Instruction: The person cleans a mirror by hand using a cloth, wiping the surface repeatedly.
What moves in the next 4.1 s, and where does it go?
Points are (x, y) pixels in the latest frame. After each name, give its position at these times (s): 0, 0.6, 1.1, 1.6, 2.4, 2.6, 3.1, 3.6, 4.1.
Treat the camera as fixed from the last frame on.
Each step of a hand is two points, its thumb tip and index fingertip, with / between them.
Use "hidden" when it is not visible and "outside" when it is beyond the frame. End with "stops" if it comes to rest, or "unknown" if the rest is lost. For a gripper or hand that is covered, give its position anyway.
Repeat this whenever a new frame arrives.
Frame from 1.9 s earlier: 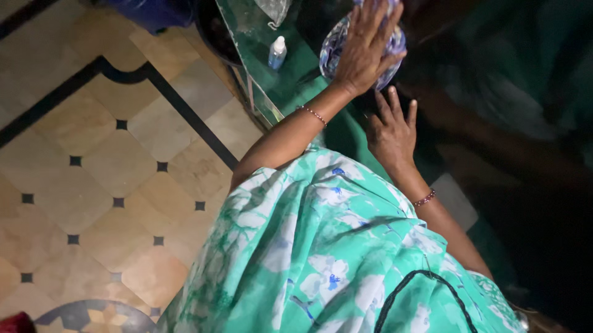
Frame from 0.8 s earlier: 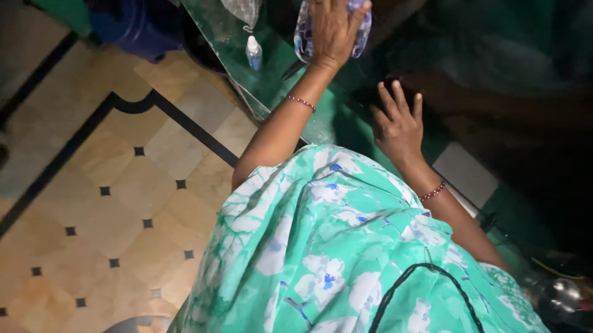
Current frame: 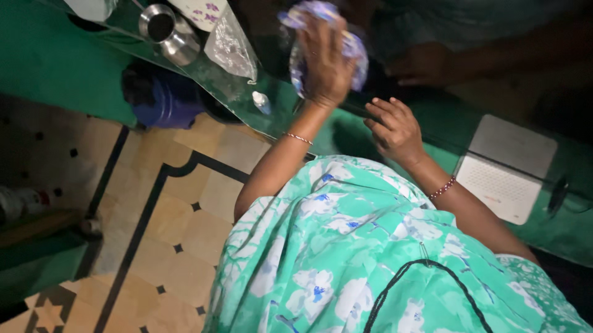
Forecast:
purple floral cloth: (324, 48) (349, 54) (393, 49) (430, 32) (539, 65) (520, 85) (558, 111) (552, 128) (584, 132)
left hand: (361, 57)/(339, 23) (370, 63)/(383, 34) (384, 54)/(371, 31) (365, 46)/(357, 30) (500, 78)/(541, 54) (514, 87)/(560, 67) (510, 117)/(555, 95) (505, 145)/(563, 128) (511, 150)/(575, 133)
right hand: (373, 128)/(367, 122) (349, 122)/(346, 103) (363, 91)/(391, 65) (373, 70)/(395, 48) (476, 79)/(500, 63) (453, 96)/(471, 89) (538, 109)/outside (508, 122)/(560, 118) (574, 122)/outside

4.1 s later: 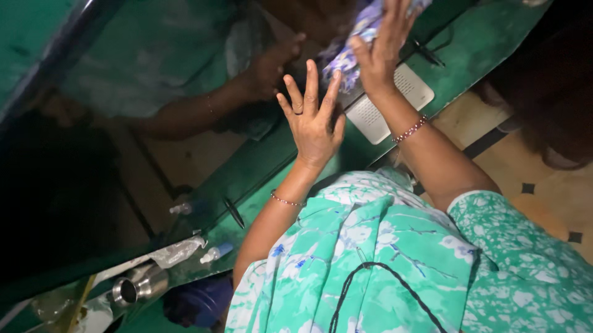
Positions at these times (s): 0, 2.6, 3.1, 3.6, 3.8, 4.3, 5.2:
purple floral cloth: (369, 35) hidden outside (205, 7) (131, 75) (130, 112) (296, 70)
left hand: (339, 112)/(338, 76) (337, 74)/(327, 38) (299, 91)/(279, 65) (216, 130)/(177, 117) (188, 155)/(136, 148) (185, 177)/(119, 180) (258, 161)/(222, 144)

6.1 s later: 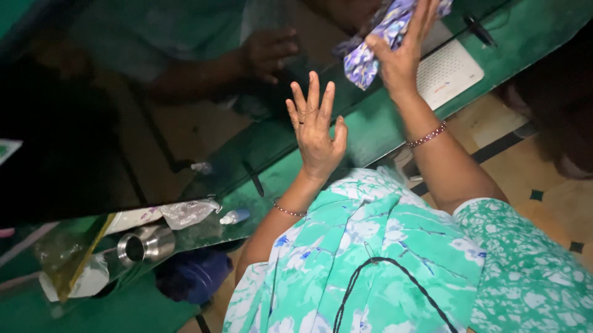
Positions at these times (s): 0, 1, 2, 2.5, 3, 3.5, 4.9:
purple floral cloth: (387, 35) (426, 28) hidden hidden (449, 34) (420, 57) (332, 113)
left hand: (337, 119)/(331, 84) (390, 108)/(405, 60) (432, 96)/(465, 51) (430, 104)/(457, 67) (427, 113)/(452, 78) (399, 120)/(411, 85) (344, 119)/(337, 128)
right hand: (367, 42)/outside (431, 16)/outside unknown

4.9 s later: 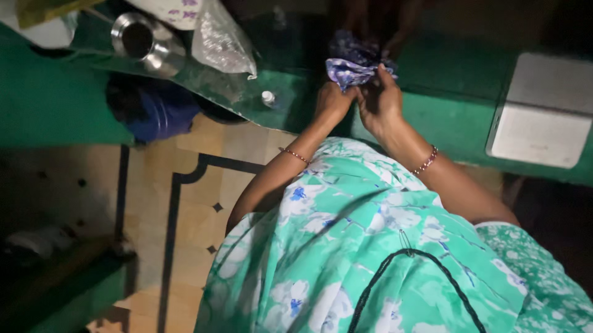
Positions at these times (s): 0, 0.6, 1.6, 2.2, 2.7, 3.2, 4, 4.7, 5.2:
purple floral cloth: (357, 72) (365, 25) outside outside outside outside (291, 10) (314, 57) (342, 69)
left hand: (357, 89)/(343, 93) (360, 34)/(322, 28) outside outside outside outside (286, 50)/(253, 15) (305, 83)/(295, 54) (334, 95)/(320, 64)
right hand: (382, 67)/(371, 70) (411, 60)/(409, 30) outside outside outside unknown

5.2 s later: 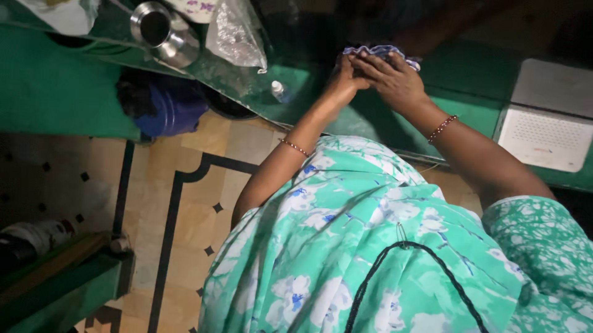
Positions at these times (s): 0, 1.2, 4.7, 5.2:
purple floral cloth: (378, 56) outside outside outside
left hand: (367, 82)/(352, 51) outside outside outside
right hand: (377, 85)/(358, 66) outside outside unknown

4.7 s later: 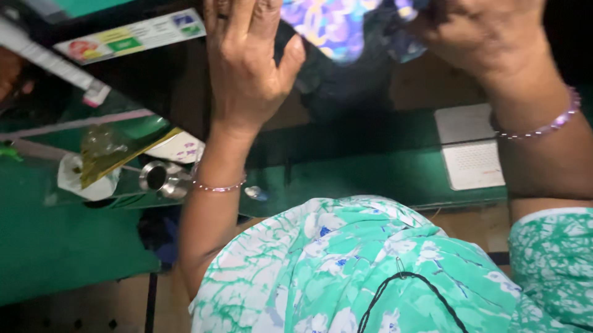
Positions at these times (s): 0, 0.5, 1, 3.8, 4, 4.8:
purple floral cloth: (347, 20) (379, 15) (414, 8) outside outside (468, 44)
left hand: (299, 39)/outside (400, 10)/outside (376, 21)/outside (525, 92)/(560, 32) (525, 97)/(561, 41) (454, 106)/(442, 58)

